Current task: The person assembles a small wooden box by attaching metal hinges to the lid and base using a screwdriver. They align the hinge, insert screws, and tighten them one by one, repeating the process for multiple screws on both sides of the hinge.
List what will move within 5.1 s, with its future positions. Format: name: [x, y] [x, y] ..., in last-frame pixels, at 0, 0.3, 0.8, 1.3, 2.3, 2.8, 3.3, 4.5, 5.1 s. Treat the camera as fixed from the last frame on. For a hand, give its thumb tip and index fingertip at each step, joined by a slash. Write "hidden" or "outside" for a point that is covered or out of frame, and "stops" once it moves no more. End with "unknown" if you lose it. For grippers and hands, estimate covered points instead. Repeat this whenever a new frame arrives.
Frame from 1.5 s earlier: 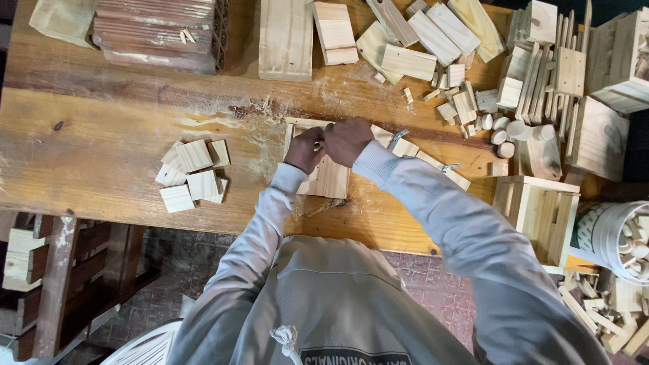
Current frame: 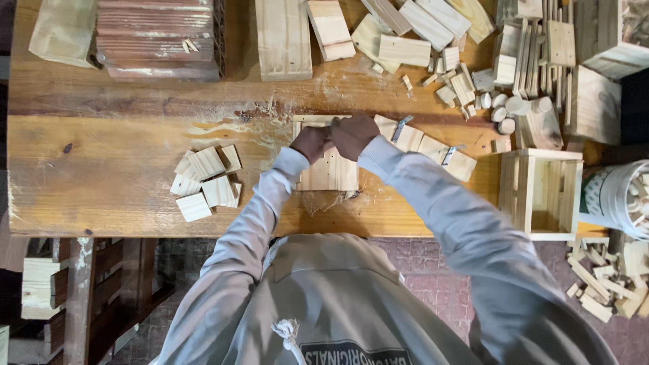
left hand: [332, 140]/[326, 144] [338, 133]/[331, 136] [338, 139]/[326, 141] [335, 143]/[327, 143] [340, 134]/[330, 140] [335, 141]/[324, 145] [330, 136]/[316, 141] [297, 132]/[287, 124] [292, 130]/[286, 125]
right hand: [343, 140]/[342, 133] [332, 128]/[345, 129] [337, 126]/[343, 135] [336, 140]/[332, 130] [339, 127]/[348, 131] [327, 137]/[339, 138] [335, 129]/[335, 128] [337, 134]/[346, 139] [334, 138]/[337, 134]

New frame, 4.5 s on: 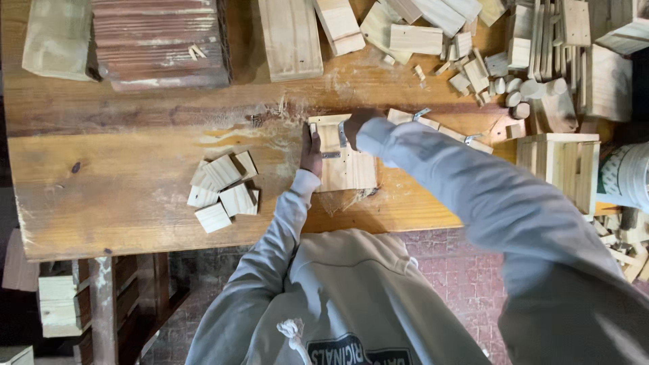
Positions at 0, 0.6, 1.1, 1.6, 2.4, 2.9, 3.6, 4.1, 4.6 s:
screwdriver with black and yellow handle: hidden hidden hidden hidden hidden [368, 137] [392, 160] [395, 164] [395, 156]
left hand: [314, 135]/[301, 126] [309, 132]/[300, 127] [308, 132]/[300, 125] [306, 131]/[298, 124] [269, 123]/[265, 122] [267, 128]/[263, 120] [353, 145]/[352, 141] [340, 139]/[338, 135] [336, 138]/[336, 134]
right hand: [357, 135]/[368, 140] [359, 142]/[361, 137] [351, 139]/[356, 145] [351, 132]/[353, 139] [346, 136]/[346, 143] [372, 137]/[388, 142] [398, 159]/[406, 168] [403, 163]/[408, 170] [404, 155]/[407, 160]

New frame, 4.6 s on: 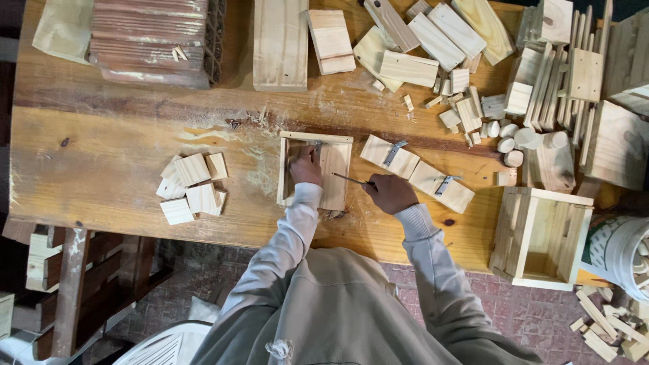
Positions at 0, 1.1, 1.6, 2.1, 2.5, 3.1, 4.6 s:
screwdriver with black and yellow handle: [359, 182] [353, 168] [342, 152] [326, 146] hidden hidden [317, 143]
left hand: [313, 153]/[314, 149] [313, 152]/[315, 149] [318, 152]/[317, 151] [320, 151]/[316, 150] [320, 154]/[316, 147] [320, 152]/[318, 149] [326, 146]/[323, 140]
right hand: [366, 183]/[372, 189] [360, 170]/[366, 176] [349, 156]/[352, 153] [337, 149]/[338, 146] [320, 145]/[320, 146] [328, 148]/[317, 141] [325, 148]/[328, 131]

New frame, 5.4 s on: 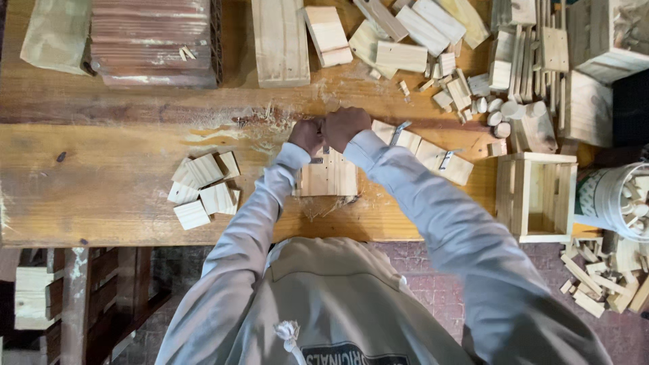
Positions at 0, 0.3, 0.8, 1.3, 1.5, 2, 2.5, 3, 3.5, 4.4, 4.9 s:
left hand: [323, 134]/[318, 135] [325, 134]/[319, 139] [299, 121]/[308, 113] [298, 119]/[309, 121] [299, 117]/[310, 119] [299, 116]/[309, 118] [297, 116]/[307, 118] [301, 119]/[310, 121] [294, 122]/[298, 113] [292, 120]/[298, 115] [299, 125]/[304, 120]
right hand: [329, 131]/[337, 132] [330, 135]/[331, 131] [334, 129]/[343, 136] [345, 134]/[355, 136] [339, 138]/[347, 145] [333, 132]/[338, 138] [334, 132]/[342, 143] [336, 134]/[341, 135] [341, 129]/[345, 135] [341, 135]/[354, 140] [339, 131]/[339, 132]

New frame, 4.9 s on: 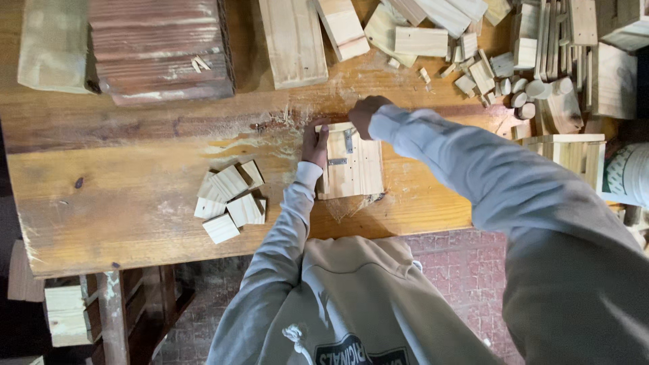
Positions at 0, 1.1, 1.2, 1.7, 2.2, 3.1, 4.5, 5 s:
screwdriver with black and yellow handle: [355, 131] [407, 173] [405, 169] [401, 173] stops
partly assembled wooden box with metal brackets: [350, 160] [357, 160] [363, 159] [352, 158] stops
wooden side panel with metal bracket: hidden [478, 155] [478, 155] [477, 151] [475, 156] [373, 196] [353, 193] [353, 192]
left hand: [324, 126]/[326, 120] [328, 154]/[321, 140] [343, 155]/[340, 139] [402, 171]/[403, 168] [404, 172]/[404, 170] [343, 199]/[345, 202] [344, 205]/[319, 171] [330, 158]/[315, 135]
right hand: [367, 130]/[367, 131] [411, 183]/[418, 177] [410, 183]/[416, 178] [435, 162]/[452, 136] [447, 166]/[453, 135] [385, 206]/[379, 194] [366, 196]/[361, 187] [365, 194]/[360, 187]

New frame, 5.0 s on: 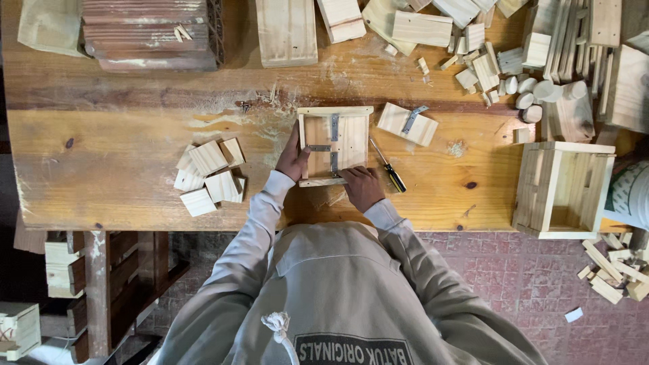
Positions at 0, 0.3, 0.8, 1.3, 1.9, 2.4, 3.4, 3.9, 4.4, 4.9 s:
left hand: [310, 142]/[297, 117] [308, 143]/[297, 122] [304, 141]/[291, 124] [301, 106]/[299, 99] [299, 103]/[305, 102] [340, 138]/[341, 92] [262, 123]/[262, 113] [250, 108]/[243, 101] [248, 100]/[243, 103] [296, 125]/[295, 121]
right hand: [345, 183]/[341, 176] [344, 183]/[340, 175] [345, 184]/[341, 175] [347, 184]/[341, 174] [346, 184]/[339, 174] [346, 183]/[339, 174] [346, 185]/[343, 174] [343, 192]/[346, 167] [394, 162]/[397, 158] [390, 173]/[399, 164]

